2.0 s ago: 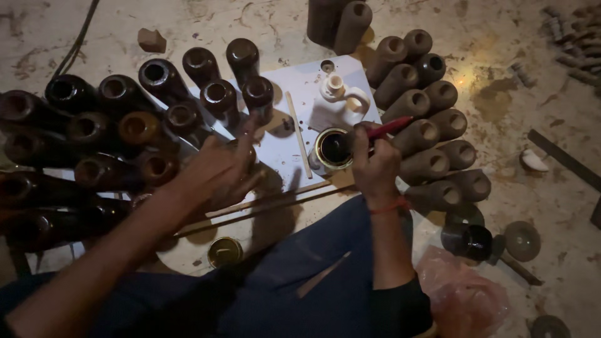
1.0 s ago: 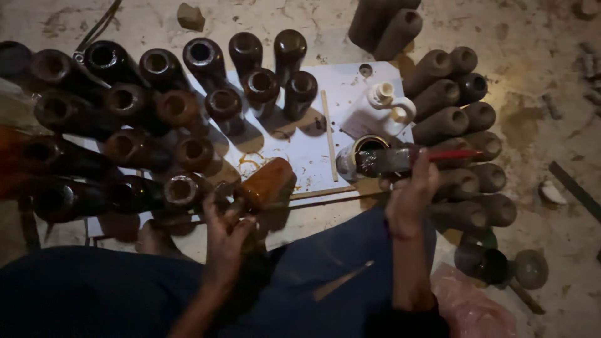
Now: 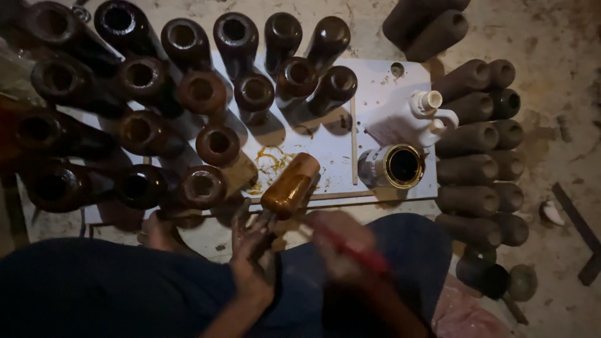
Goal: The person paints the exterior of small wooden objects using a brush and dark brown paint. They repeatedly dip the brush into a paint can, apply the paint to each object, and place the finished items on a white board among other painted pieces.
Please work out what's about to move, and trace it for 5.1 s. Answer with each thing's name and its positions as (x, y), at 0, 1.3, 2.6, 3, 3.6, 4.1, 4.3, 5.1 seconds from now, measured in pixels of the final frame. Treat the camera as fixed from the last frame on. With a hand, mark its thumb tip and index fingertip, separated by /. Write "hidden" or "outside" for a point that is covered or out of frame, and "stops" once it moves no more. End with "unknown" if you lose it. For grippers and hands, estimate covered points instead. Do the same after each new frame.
red-handled paintbrush: (340, 244) (345, 224) (350, 145) (353, 144) (357, 161) (346, 189) (340, 212) (347, 186)
tapered hollow wooden piece: (290, 185) (290, 180) (281, 186) (281, 184) (279, 182) (277, 180) stops
left hand: (259, 232)/(247, 203) (263, 229)/(250, 205) (257, 223)/(235, 201) (257, 219)/(233, 196) (236, 213)/(240, 208) (229, 213)/(241, 210) (231, 210)/(242, 209) (231, 207)/(238, 205)
right hand: (315, 227)/(313, 215) (323, 211)/(320, 201) (341, 146)/(338, 147) (338, 143)/(336, 151) (346, 160)/(339, 157) (331, 180)/(332, 168) (322, 202)/(321, 191) (340, 185)/(337, 176)

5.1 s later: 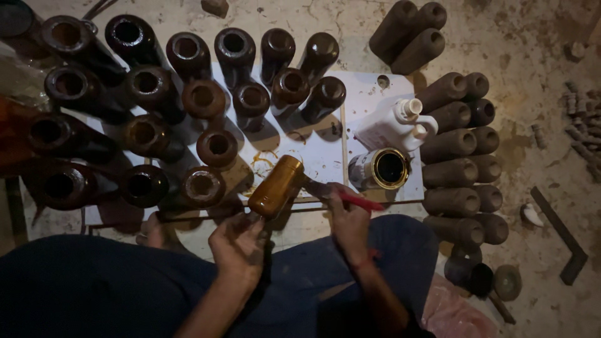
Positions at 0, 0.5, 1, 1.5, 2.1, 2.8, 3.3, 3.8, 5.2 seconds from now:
red-handled paintbrush: (342, 194) (328, 238) (348, 198) (344, 163) (318, 207) (350, 197) (368, 217) (389, 217) (395, 217)
tapered hollow wooden piece: (277, 187) (283, 187) (290, 187) (297, 189) (297, 190) (287, 181) (291, 182) hidden hidden
left hand: (237, 213)/(244, 211) (251, 221)/(243, 200) (270, 224)/(246, 201) (299, 232)/(261, 192) (303, 234)/(258, 187) (245, 215)/(255, 211) (263, 208)/(254, 190) (355, 166)/(299, 97) (316, 169)/(284, 93)
right hand: (335, 193)/(333, 185) (311, 222)/(310, 215) (330, 195)/(329, 185) (325, 158)/(324, 157) (303, 199)/(303, 188) (333, 194)/(333, 184) (362, 216)/(361, 203) (389, 210)/(386, 196) (394, 211)/(385, 203)

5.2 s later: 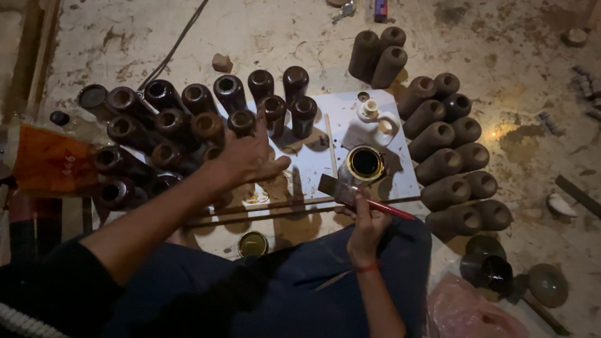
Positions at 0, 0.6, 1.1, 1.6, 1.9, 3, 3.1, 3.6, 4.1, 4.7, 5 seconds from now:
red-handled paintbrush: (363, 200) (360, 197) (355, 198) (349, 196) (341, 195) (422, 161) (414, 147) (398, 148) (428, 163) (348, 189) (337, 219)
tapered hollow wooden piece: (363, 54) (363, 54) (363, 54) (363, 54) (362, 55) (274, 236) (273, 244) (297, 238) (295, 229) (294, 215) (289, 213)
left hand: (286, 164)/(254, 108) (274, 134)/(279, 110) (275, 155)/(224, 53) (361, 103)/(366, 76) (372, 65)/(380, 24) (240, 202)/(266, 197) (243, 212)/(276, 213) (280, 215)/(292, 210) (290, 220)/(289, 201) (300, 224)/(277, 192) (299, 219)/(265, 191)
right hand: (361, 194)/(353, 189) (360, 193)/(357, 184) (352, 190)/(344, 193) (345, 189)/(335, 190) (334, 185)/(337, 181) (408, 153)/(407, 159) (401, 144)/(405, 145) (384, 145)/(391, 146) (430, 150)/(421, 156) (333, 184)/(334, 181) (307, 203)/(313, 207)

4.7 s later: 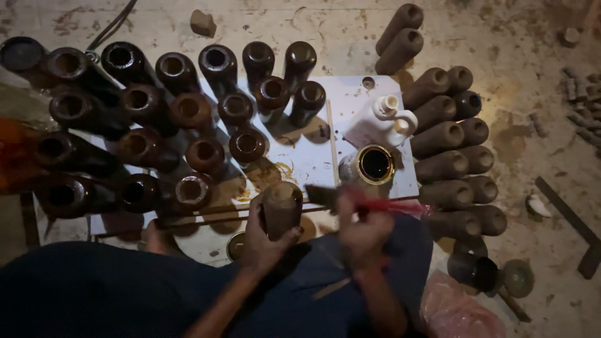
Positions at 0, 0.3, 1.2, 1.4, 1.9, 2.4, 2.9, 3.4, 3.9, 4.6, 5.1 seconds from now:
red-handled paintbrush: (362, 202) (349, 235) (340, 228) (370, 201) (344, 201) (362, 229) (351, 185) (354, 184) (331, 286) (341, 278) (373, 251)
tapered hollow wooden piece: (282, 210) (275, 208) (279, 208) (278, 206) (284, 212) (287, 211) (292, 219) (292, 223) (290, 221) (283, 212) (289, 227)
left hand: (298, 231)/(271, 193) (297, 225)/(257, 192) (292, 223)/(256, 194) (294, 222)/(256, 193) (289, 231)/(270, 194) (289, 227)/(274, 192) (278, 233)/(282, 202) (278, 235)/(279, 207) (279, 231)/(278, 204) (298, 232)/(275, 193) (297, 259)/(293, 202)
right hand: (345, 195)/(344, 191) (314, 217)/(320, 219) (311, 217)/(314, 212) (354, 199)/(352, 196) (329, 202)/(329, 194) (331, 228)/(328, 214) (337, 193)/(333, 191) (342, 185)/(337, 187) (324, 262)/(321, 249) (326, 270)/(321, 256) (347, 245)/(348, 231)

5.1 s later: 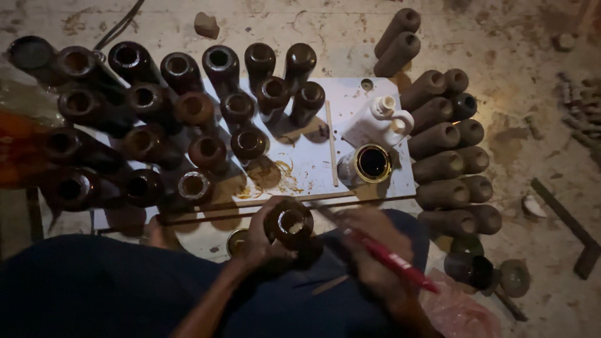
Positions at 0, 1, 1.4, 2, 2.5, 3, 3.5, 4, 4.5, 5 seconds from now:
red-handled paintbrush: (371, 246) (362, 206) (369, 213) (397, 186) (415, 184) (410, 163) (424, 166) (394, 187) (316, 223) (325, 220)
tapered hollow wooden piece: (288, 225) (292, 235) (291, 234) (285, 186) (289, 177) (300, 168) (292, 180) (290, 193) stops
left hand: (297, 255)/(293, 201) (293, 271)/(305, 219) (294, 269)/(304, 217) (304, 203)/(283, 165) (299, 195)/(278, 154) (304, 193)/(320, 153) (318, 193)/(299, 135) (255, 218)/(248, 199) (251, 221)/(252, 205) (262, 223)/(260, 204)
right hand: (346, 241)/(347, 227) (357, 211)/(346, 207) (359, 215)/(350, 209) (397, 178)/(389, 176) (414, 176)/(406, 173) (394, 158)/(398, 152) (421, 157)/(411, 166) (401, 185)/(389, 188) (311, 214)/(313, 202) (312, 206)/(313, 193)

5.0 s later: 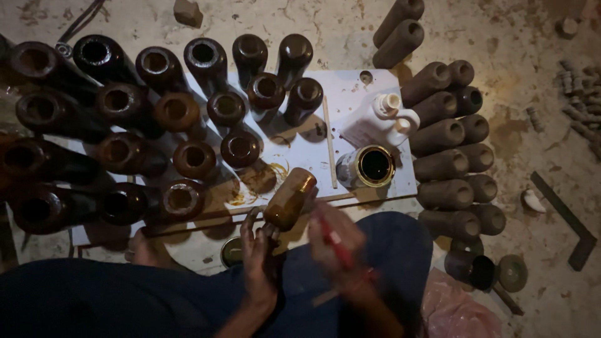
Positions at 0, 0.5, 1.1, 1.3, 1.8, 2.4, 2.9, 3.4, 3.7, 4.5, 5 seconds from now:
red-handled paintbrush: (326, 230) (320, 224) (320, 254) (332, 206) (311, 246) (345, 209) (333, 210) (340, 209) (336, 210) (331, 202) (315, 238)
left hand: (259, 232)/(255, 210) (268, 236)/(260, 211) (271, 234)/(259, 209) (271, 235)/(261, 208) (234, 227)/(250, 210) (225, 217)/(249, 210) (226, 220)/(252, 209) (223, 221)/(247, 213) (225, 219)/(249, 214) (233, 223)/(249, 208) (250, 227)/(245, 200)
right hand: (312, 215)/(313, 201) (313, 220)/(315, 206) (311, 236)/(307, 227) (317, 204)/(318, 194) (303, 236)/(301, 220) (328, 201)/(331, 187) (317, 208)/(317, 193) (327, 204)/(321, 193) (324, 207)/(321, 195) (318, 201)/(316, 192) (302, 226)/(300, 217)

